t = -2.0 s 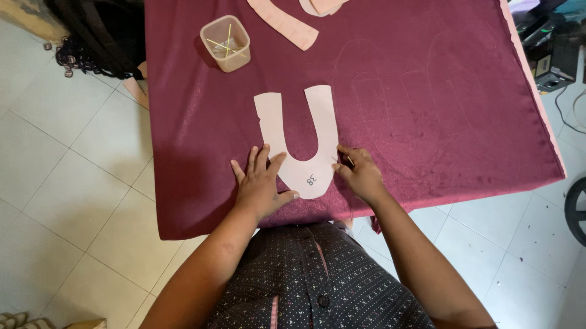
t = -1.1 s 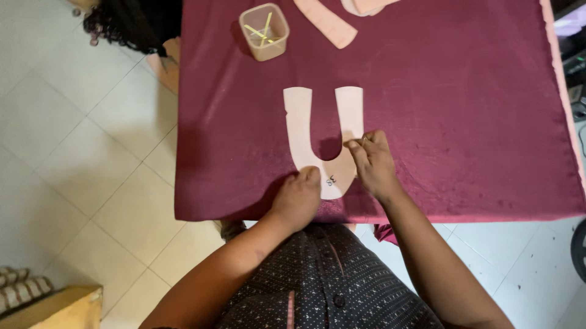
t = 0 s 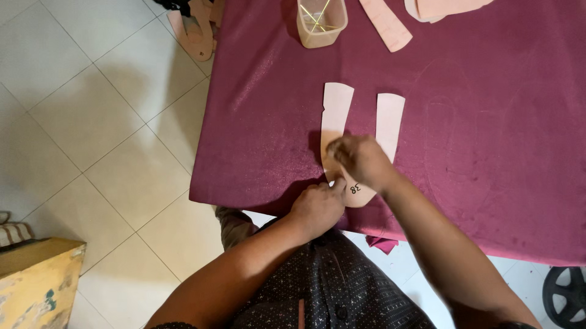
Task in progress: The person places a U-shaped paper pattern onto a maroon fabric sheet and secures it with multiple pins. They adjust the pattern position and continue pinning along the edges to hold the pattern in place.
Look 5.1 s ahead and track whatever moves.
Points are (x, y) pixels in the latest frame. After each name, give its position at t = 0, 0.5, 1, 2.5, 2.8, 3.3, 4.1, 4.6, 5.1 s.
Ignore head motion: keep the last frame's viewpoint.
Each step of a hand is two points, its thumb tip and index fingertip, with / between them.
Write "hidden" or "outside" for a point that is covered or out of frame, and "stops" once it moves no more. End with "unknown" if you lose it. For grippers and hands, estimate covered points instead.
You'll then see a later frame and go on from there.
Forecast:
thin gold marking pen: (330, 157) (393, 161) (330, 166) (330, 111) (331, 106) (331, 107) (330, 100) (335, 85) (332, 90)
left hand: (335, 204)/(328, 200) (335, 195)/(346, 177) (336, 208)/(335, 195) (333, 167)/(337, 153) (334, 168)/(337, 153) (334, 170)/(337, 151) (334, 169)/(337, 150) (334, 169)/(338, 150) (332, 153)/(335, 115)
right hand: (330, 151)/(330, 153) (388, 164)/(393, 153) (331, 163)/(334, 165) (334, 105)/(335, 105) (333, 101)/(336, 100) (333, 99)/(335, 99) (332, 88)/(333, 85) (333, 73)/(337, 75) (336, 80)/(336, 81)

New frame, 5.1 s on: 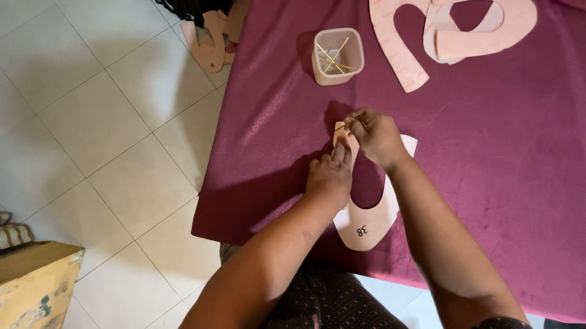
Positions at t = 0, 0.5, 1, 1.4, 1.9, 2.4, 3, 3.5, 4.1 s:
thin gold marking pen: (343, 126) (347, 117) (364, 124) (347, 123) (356, 126) (368, 128) (358, 160) (369, 130) (357, 178)
left hand: (339, 187)/(344, 148) (334, 206)/(343, 144) (332, 205)/(344, 140) (334, 209)/(343, 144) (332, 202)/(343, 140) (332, 207)/(344, 138) (337, 211)/(349, 138) stops
right hand: (348, 117)/(348, 117) (344, 115)/(347, 113) (362, 122)/(364, 119) (350, 126)/(352, 122) (357, 127)/(356, 123) (366, 127)/(368, 124) (361, 156)/(360, 151) (370, 129)/(372, 126) (361, 181)/(357, 180)

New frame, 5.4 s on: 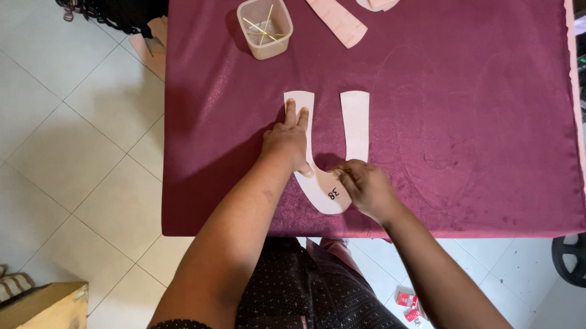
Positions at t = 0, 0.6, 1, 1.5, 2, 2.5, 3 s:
thin gold marking pen: (336, 171) (357, 150) (361, 155) (322, 166) (353, 158) (357, 158) (354, 144)
left hand: (307, 180)/(303, 106) (307, 180)/(303, 106) (306, 181)/(302, 107) (309, 180)/(304, 106) (309, 181)/(303, 107) (300, 160)/(303, 117) (309, 152)/(321, 111)
right hand: (336, 175)/(336, 171) (353, 152)/(357, 151) (359, 158)/(362, 157) (322, 169)/(325, 164) (352, 159)/(355, 158) (362, 151)/(363, 152) (356, 138)/(360, 136)

